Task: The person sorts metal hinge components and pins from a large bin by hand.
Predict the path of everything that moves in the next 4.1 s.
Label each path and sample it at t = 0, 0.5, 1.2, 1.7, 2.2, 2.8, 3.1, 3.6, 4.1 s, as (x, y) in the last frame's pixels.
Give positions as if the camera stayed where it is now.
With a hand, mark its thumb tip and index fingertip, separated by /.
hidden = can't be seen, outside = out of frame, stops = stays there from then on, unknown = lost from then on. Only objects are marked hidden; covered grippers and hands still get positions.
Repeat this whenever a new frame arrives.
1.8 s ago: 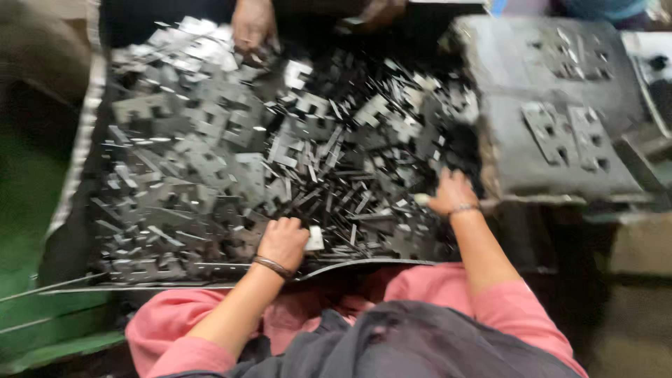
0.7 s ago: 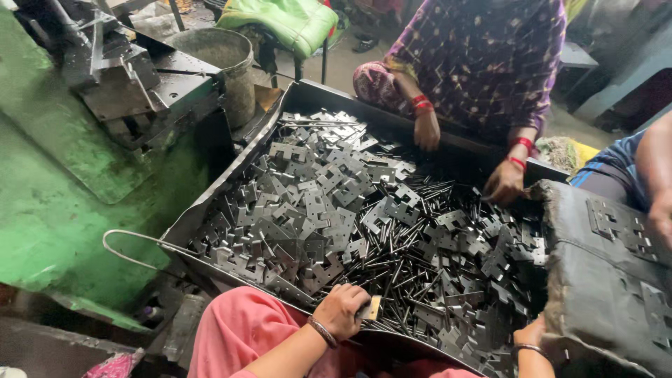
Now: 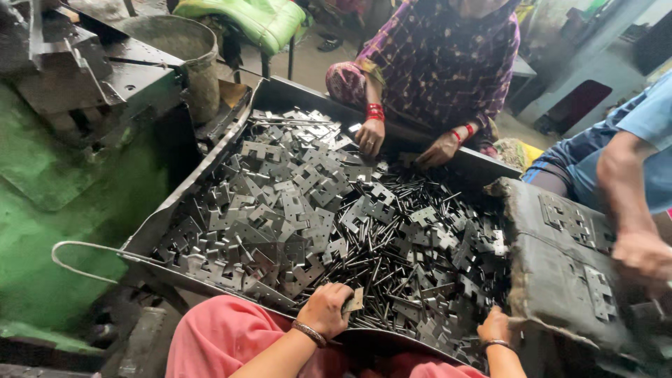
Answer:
notched steel hinge leaf: (353, 301) (346, 291) (319, 296) (361, 299) (603, 274) (569, 281) stops
notched steel hinge leaf: hidden (449, 269) (404, 287) (364, 303) (603, 274) (569, 281) stops
notched steel hinge leaf: hidden hidden hidden hidden hidden (352, 283) (299, 245) (338, 327) (321, 289)
notched steel hinge leaf: hidden hidden hidden hidden hidden (403, 285) (403, 285) (437, 304) (440, 292)
left hand: (347, 310)/(349, 297) (342, 310)/(350, 301) (322, 287)/(325, 279) (337, 281)/(361, 287) (350, 272)/(345, 245) (350, 266)/(359, 255) (311, 227)/(312, 208) (332, 318)/(330, 318) (344, 271)/(347, 261)
right hand: (478, 321)/(492, 306) (448, 287)/(455, 268) (397, 329)/(399, 307) (367, 336)/(365, 310) (605, 299)/(614, 286) (399, 312)/(403, 281) (404, 311)/(406, 283) (443, 301)/(442, 289) (436, 297)/(431, 281)

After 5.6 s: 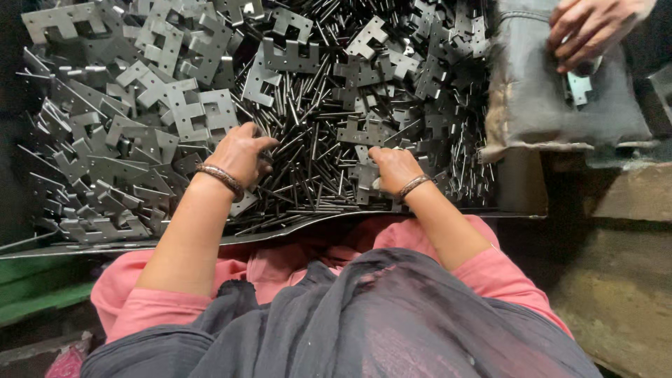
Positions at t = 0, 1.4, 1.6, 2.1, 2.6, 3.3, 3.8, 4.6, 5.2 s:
notched steel hinge leaf: (257, 158) (291, 191) (336, 158) (599, 48) (562, 64) (562, 64) (562, 64) hidden hidden
notched steel hinge leaf: (368, 173) (295, 194) (340, 160) (599, 48) (562, 64) (562, 64) (562, 64) hidden hidden
notched steel hinge leaf: hidden hidden hidden hidden (194, 116) (195, 135) (313, 186) (622, 55) (559, 63)
notched steel hinge leaf: hidden hidden hidden hidden hidden (419, 123) (318, 187) (622, 55) (559, 63)
left hand: (262, 165)/(273, 145) (269, 162)/(295, 164) (320, 195)/(312, 151) (213, 162)/(229, 148) (245, 128)/(242, 117) (230, 126)/(221, 122) (297, 154)/(307, 158) (299, 179)/(297, 160) (297, 137)/(320, 141)
right hand: (378, 176)/(374, 155) (306, 211)/(297, 182) (361, 170)/(355, 146) (586, 70)/(606, 46) (370, 143)/(371, 122) (424, 114)/(428, 105) (326, 190)/(311, 159) (636, 62)/outside (324, 187)/(307, 151)

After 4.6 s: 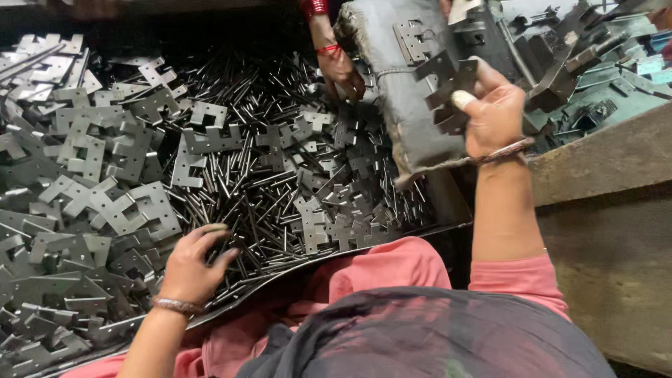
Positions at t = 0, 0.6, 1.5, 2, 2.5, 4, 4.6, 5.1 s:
notched steel hinge leaf: (448, 91) (410, 105) (410, 105) (410, 105) hidden hidden hidden hidden
notched steel hinge leaf: (448, 91) (410, 105) (410, 105) (410, 105) hidden hidden hidden hidden
notched steel hinge leaf: hidden (242, 237) (241, 244) (230, 235) (417, 85) hidden hidden hidden
notched steel hinge leaf: hidden (246, 244) (289, 193) (236, 237) (417, 85) hidden hidden hidden
notched steel hinge leaf: hidden hidden hidden hidden (194, 263) (174, 248) (249, 231) (446, 65)
notched steel hinge leaf: hidden hidden hidden hidden hidden (299, 181) (258, 235) (446, 65)
left hand: (233, 253)/(226, 235) (223, 214)/(248, 211) (238, 228)/(254, 215) (214, 221)/(258, 216) (190, 268)/(191, 247) (164, 229)/(172, 225) (223, 215)/(236, 220) (150, 252)/(134, 235)
right hand: (455, 95)/(463, 57) (258, 253)/(233, 225) (294, 217)/(285, 199) (253, 256)/(237, 236) (429, 108)/(433, 83) (307, 183)/(307, 180) (259, 261)/(246, 246) (459, 88)/(461, 72)

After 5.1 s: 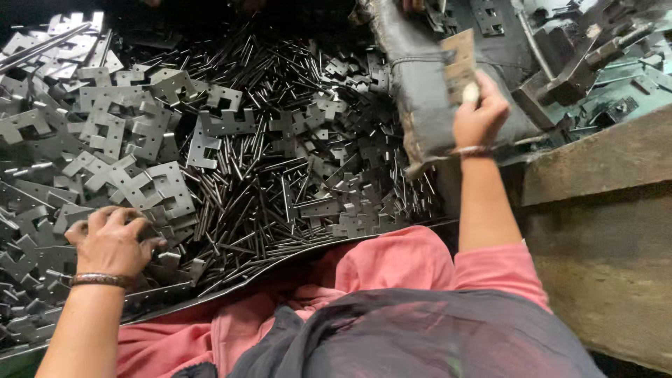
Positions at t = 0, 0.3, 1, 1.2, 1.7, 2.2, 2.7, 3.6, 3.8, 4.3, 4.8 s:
notched steel hinge leaf: (460, 66) (449, 97) (452, 98) (452, 98) (452, 98) (452, 98) hidden hidden hidden hidden hidden
notched steel hinge leaf: (460, 66) (449, 97) (452, 98) (452, 98) (452, 98) (452, 98) hidden hidden hidden hidden hidden
notched steel hinge leaf: hidden (147, 202) (233, 225) (228, 205) (243, 241) (290, 201) (342, 164) (431, 102) (431, 102) hidden hidden
notched steel hinge leaf: hidden hidden (306, 193) (325, 174) (248, 241) (290, 201) (342, 164) (431, 102) (431, 102) hidden hidden
notched steel hinge leaf: hidden hidden hidden hidden hidden (163, 191) (189, 198) (233, 210) (230, 205) (134, 246) (248, 246)
notched steel hinge leaf: hidden hidden hidden hidden hidden hidden hidden hidden hidden (301, 199) (251, 246)
left hand: (160, 240)/(145, 223) (130, 192)/(121, 187) (241, 225)/(235, 219) (240, 207)/(227, 211) (215, 221)/(247, 211) (178, 213)/(147, 170) (243, 218)/(250, 213) (246, 216)/(219, 218) (222, 217)/(214, 210) (141, 222)/(143, 221) (212, 227)/(251, 219)
right hand: (473, 89)/(475, 72) (410, 120)/(411, 102) (318, 207)/(307, 177) (330, 186)/(323, 167) (270, 242)/(253, 217) (308, 207)/(296, 191) (445, 99)/(435, 70) (314, 239)/(309, 214) (314, 239)/(307, 223) (309, 206)/(303, 184) (277, 255)/(241, 258)

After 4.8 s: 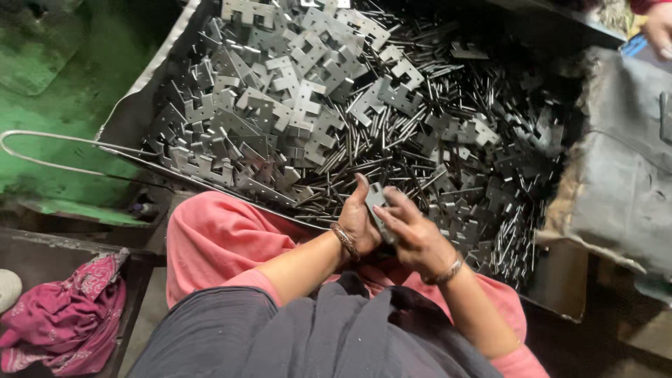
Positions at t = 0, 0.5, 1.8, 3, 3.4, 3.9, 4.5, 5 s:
notched steel hinge leaf: (378, 208) (497, 182) (660, 191) (660, 191) (660, 191) (660, 191) (660, 191) hidden
notched steel hinge leaf: (380, 210) (497, 182) (660, 191) (660, 191) (660, 191) (660, 191) (660, 191) hidden
notched steel hinge leaf: hidden hidden (368, 190) (357, 156) (357, 155) (359, 200) (495, 192) outside
notched steel hinge leaf: hidden hidden hidden (471, 181) (490, 191) (363, 202) (495, 192) outside
left hand: (362, 175)/(394, 189) (336, 103)/(314, 92) (332, 197)/(335, 190) (345, 171)/(346, 165) (331, 150)/(336, 144) (344, 160)/(382, 179) (284, 109)/(276, 87) (365, 136)/(365, 129)
right hand: (398, 232)/(371, 215) (511, 203)/(519, 178) (451, 251)/(442, 232) (470, 174)/(473, 176) (479, 186)/(464, 171) (372, 212)/(368, 183) (474, 200)/(466, 175) (646, 179)/outside

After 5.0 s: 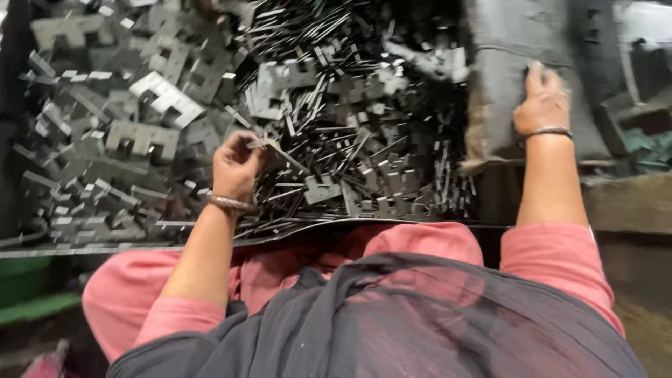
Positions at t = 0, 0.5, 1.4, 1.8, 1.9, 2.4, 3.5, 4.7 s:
notched steel hinge leaf: (541, 76) (497, 116) (497, 116) (497, 116) (497, 116) hidden hidden hidden
notched steel hinge leaf: (541, 76) (497, 116) (497, 116) (497, 116) (497, 116) hidden hidden hidden
notched steel hinge leaf: (275, 149) (261, 157) (238, 195) (311, 185) (338, 186) (535, 97) (574, 115) hidden
notched steel hinge leaf: hidden hidden (352, 154) (314, 186) (338, 186) (535, 97) (574, 115) hidden
notched steel hinge leaf: hidden hidden hidden hidden hidden hidden (299, 193) (343, 168)
notched steel hinge leaf: hidden hidden hidden hidden hidden hidden (400, 179) (343, 168)
left hand: (264, 147)/(261, 141) (263, 178)/(262, 167) (258, 190)/(257, 173) (316, 197)/(317, 185) (292, 212)/(296, 187) (240, 233)/(246, 203) (295, 203)/(288, 191) (313, 180)/(312, 169)
right hand: (526, 96)/(545, 57) (321, 223)/(302, 198) (365, 170)/(369, 152) (331, 207)/(323, 181) (353, 191)/(348, 166) (535, 118)/(550, 92) (409, 202)/(400, 188) (360, 181)/(355, 151)

